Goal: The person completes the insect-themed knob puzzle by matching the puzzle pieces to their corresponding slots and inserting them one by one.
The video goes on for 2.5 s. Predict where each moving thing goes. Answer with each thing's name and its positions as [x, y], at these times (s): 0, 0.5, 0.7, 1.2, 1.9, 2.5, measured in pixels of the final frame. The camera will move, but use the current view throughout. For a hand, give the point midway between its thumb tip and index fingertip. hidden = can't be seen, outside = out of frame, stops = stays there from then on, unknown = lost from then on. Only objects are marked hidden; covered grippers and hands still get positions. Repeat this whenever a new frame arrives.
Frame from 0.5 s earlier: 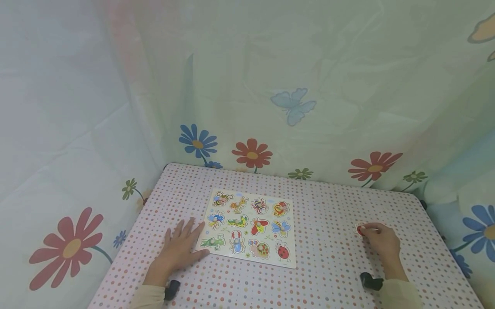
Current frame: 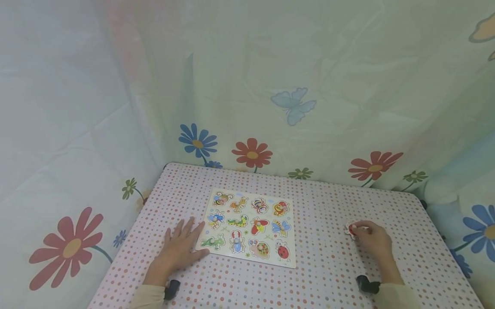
red ladybug puzzle piece: [352, 229] [330, 230] [319, 230] [299, 237] [284, 245] [282, 249]
right hand: [367, 227] [343, 226] [332, 228] [311, 234] [296, 243] [292, 248]

